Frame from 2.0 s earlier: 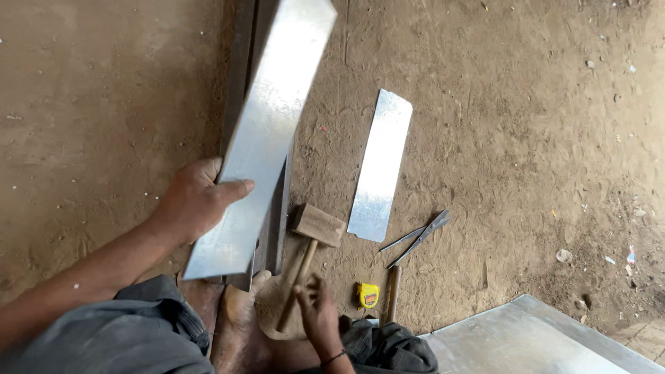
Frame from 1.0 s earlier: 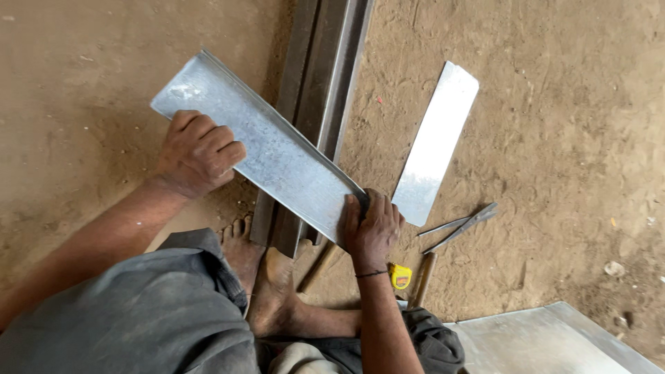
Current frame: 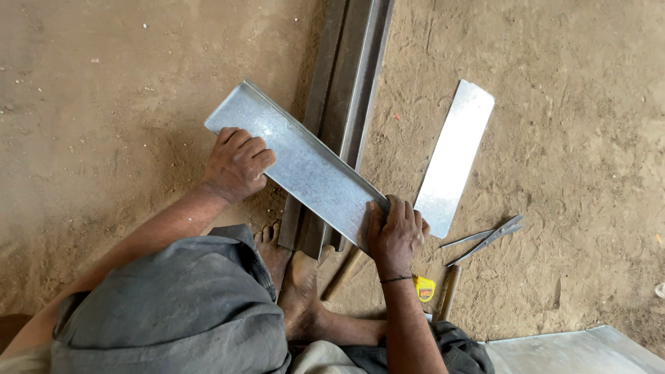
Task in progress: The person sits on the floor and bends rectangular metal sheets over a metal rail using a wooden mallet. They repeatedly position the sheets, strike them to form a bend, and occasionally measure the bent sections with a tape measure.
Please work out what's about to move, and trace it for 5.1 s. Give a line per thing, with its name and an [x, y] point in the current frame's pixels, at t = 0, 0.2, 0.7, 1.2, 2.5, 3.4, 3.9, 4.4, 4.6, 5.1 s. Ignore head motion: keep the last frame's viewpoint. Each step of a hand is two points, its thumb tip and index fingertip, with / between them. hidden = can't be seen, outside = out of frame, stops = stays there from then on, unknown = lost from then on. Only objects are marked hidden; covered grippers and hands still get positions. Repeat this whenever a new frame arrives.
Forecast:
metal sheet with folded edges: [306, 169] [306, 170] [306, 169] [298, 197] [359, 200] [406, 253] [398, 252] [444, 158] [517, 193] [525, 248]
left hand: [257, 158]/[266, 161] [257, 160]/[267, 158] [256, 157]/[267, 155] [258, 194]/[266, 179] [370, 213]/[406, 140] [438, 355]/[438, 321] [434, 363]/[431, 320] [348, 258]/[363, 175] [272, 252]/[277, 200] [258, 217]/[268, 170]
right hand: [374, 204]/[389, 198] [374, 204]/[389, 197] [372, 205]/[388, 197] [357, 223]/[376, 197] [382, 242]/[382, 241] [423, 247]/[424, 241] [420, 243]/[418, 236] [450, 230]/[435, 235] [507, 237]/[494, 250] [495, 249]/[516, 270]

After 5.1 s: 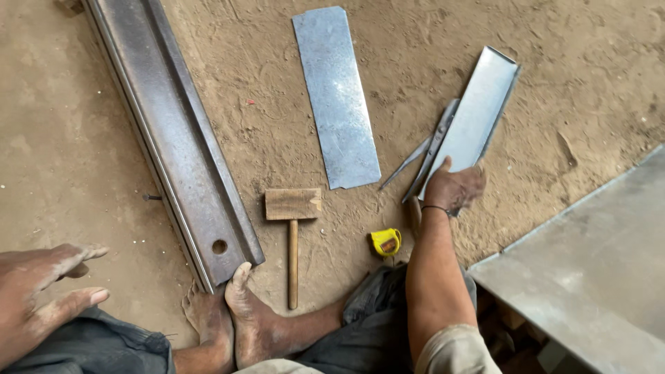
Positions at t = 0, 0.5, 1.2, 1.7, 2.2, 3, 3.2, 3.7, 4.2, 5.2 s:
flat metal sheet with notched corners: [336, 98] [334, 98] [312, 69] [169, 146] outside outside outside outside outside [63, 261]
left hand: [106, 293]/[103, 244] [128, 282]/[122, 233] [51, 328]/[38, 284] [39, 339]/[26, 286] outside outside outside outside outside [137, 201]/[115, 209]
right hand: [442, 150]/[477, 157] [345, 165]/[375, 133] [353, 144]/[342, 139] [272, 237]/[262, 219] [169, 318]/[151, 301] [231, 306]/[225, 281] [235, 313]/[227, 286] [253, 305]/[246, 282] [249, 285]/[244, 273] [237, 224]/[231, 225]

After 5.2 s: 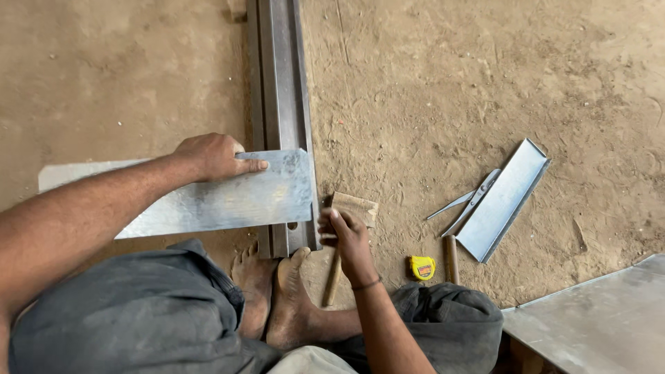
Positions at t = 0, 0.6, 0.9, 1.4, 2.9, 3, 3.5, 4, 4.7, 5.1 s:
flat metal sheet with notched corners: [187, 197] [197, 198] [172, 189] [176, 187] [170, 187] stops
wooden mallet: [353, 213] [353, 213] [353, 213] [353, 213] [485, 265] [319, 165] [370, 242] [505, 247] [409, 179] [333, 187]
left hand: [269, 168]/[236, 171] [262, 170]/[232, 176] [260, 165]/[223, 178] [261, 166]/[225, 179] [257, 166]/[221, 181] [258, 163]/[220, 181] [255, 165]/[218, 183] stops
right hand: [332, 210]/[322, 211] [288, 187]/[291, 189] [289, 188]/[291, 191] [290, 187]/[292, 189] [409, 217]/[392, 230] [337, 226]/[336, 242] [355, 218]/[347, 235] [426, 224]/[402, 233] [375, 236]/[367, 255] [338, 219]/[333, 238]

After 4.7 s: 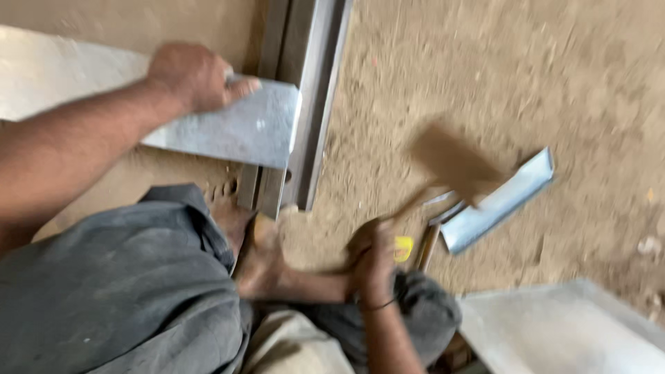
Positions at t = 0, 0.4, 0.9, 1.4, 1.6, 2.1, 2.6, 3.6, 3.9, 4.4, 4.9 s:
flat metal sheet with notched corners: [140, 81] [143, 78] [149, 74] [223, 125] [220, 124] [223, 128] [219, 121] [208, 119] [196, 118] [187, 121] [175, 120]
wooden mallet: [447, 171] [355, 147] [435, 149] [401, 141] [467, 149] [428, 179] [373, 169] [384, 148] [461, 100] [439, 204] [372, 163]
left hand: [269, 90]/[211, 96] [265, 91]/[214, 93] [267, 93]/[217, 93] [268, 93]/[218, 93] [270, 91]/[221, 90] [265, 93]/[216, 93] [266, 86]/[223, 83] [267, 88]/[219, 89] [268, 86]/[222, 87] stops
right hand: [390, 225]/[372, 239] [353, 191]/[340, 209] [387, 192]/[362, 205] [348, 186]/[339, 202] [401, 195]/[378, 208] [352, 205]/[339, 223] [357, 199]/[334, 222] [355, 181]/[333, 201] [378, 183]/[359, 201] [347, 222]/[337, 230] [344, 225]/[331, 242]

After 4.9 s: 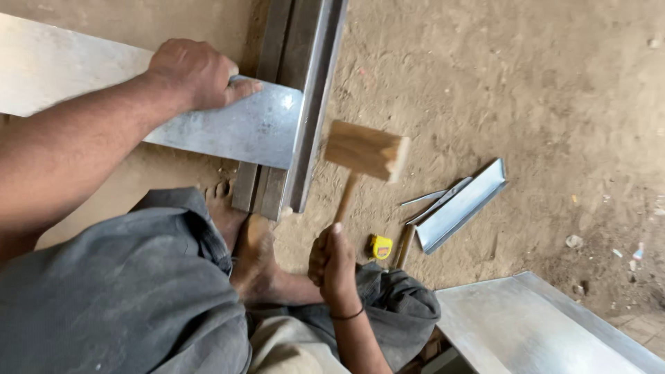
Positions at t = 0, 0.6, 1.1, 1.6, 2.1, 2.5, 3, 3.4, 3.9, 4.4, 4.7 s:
flat metal sheet with notched corners: [197, 125] [278, 165] [272, 189] [277, 213] [287, 228] [291, 215] [289, 200] [289, 200] [297, 215] [292, 216] [286, 216]
wooden mallet: [359, 168] [361, 193] stops
yellow tape measure: [380, 246] [374, 240] [369, 236] [268, 181] [284, 221] [336, 265] [298, 240] [327, 301] [317, 299] [333, 291] [334, 289]
left hand: [273, 93]/[221, 92] [275, 119]/[257, 120] [275, 163]/[266, 133] [234, 174]/[248, 167] [253, 193]/[251, 192] [251, 182]/[251, 167] [278, 231]/[278, 223] [281, 139]/[273, 130] [288, 194]/[283, 127] [282, 191]/[284, 133] [281, 190]/[283, 132]
right hand: [334, 228]/[321, 244] [365, 242]/[374, 232] [379, 228]/[364, 220] [265, 180]/[290, 173] [283, 234]/[293, 212] [328, 265]/[330, 257] [281, 244]/[315, 221] [321, 266]/[318, 276] [319, 263]/[314, 275] [323, 259]/[320, 271] [324, 260]/[321, 271]

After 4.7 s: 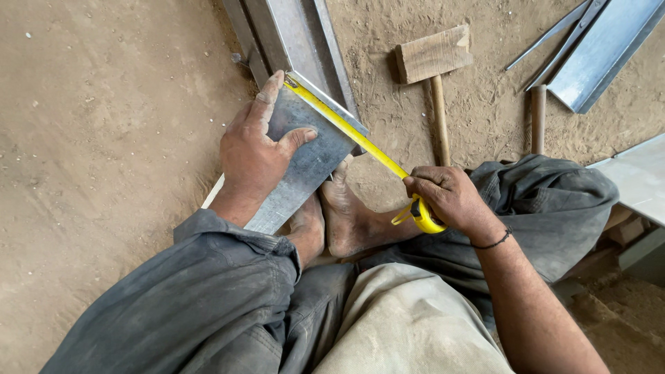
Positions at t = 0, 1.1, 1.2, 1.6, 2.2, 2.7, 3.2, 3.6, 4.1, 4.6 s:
yellow tape measure: [426, 215] [427, 213] [428, 212] [425, 213] [428, 212] [426, 214] [426, 216] [425, 216] [428, 199] [447, 154]
left hand: [317, 136]/[278, 73] [317, 135]/[280, 73] [317, 135]/[279, 73] [317, 136]/[280, 74] [317, 136]/[283, 75] [318, 137]/[284, 74] [318, 138]/[285, 77] [317, 139]/[284, 77] [315, 137]/[268, 75] [291, 127]/[262, 108]
right hand: [408, 184]/[414, 195] [409, 183]/[413, 192] [409, 182]/[414, 193] [408, 181]/[412, 195] [410, 179]/[415, 195] [409, 181]/[414, 197] [408, 183]/[413, 198] [407, 184]/[412, 199] [434, 160]/[422, 176] [480, 120]/[460, 123]

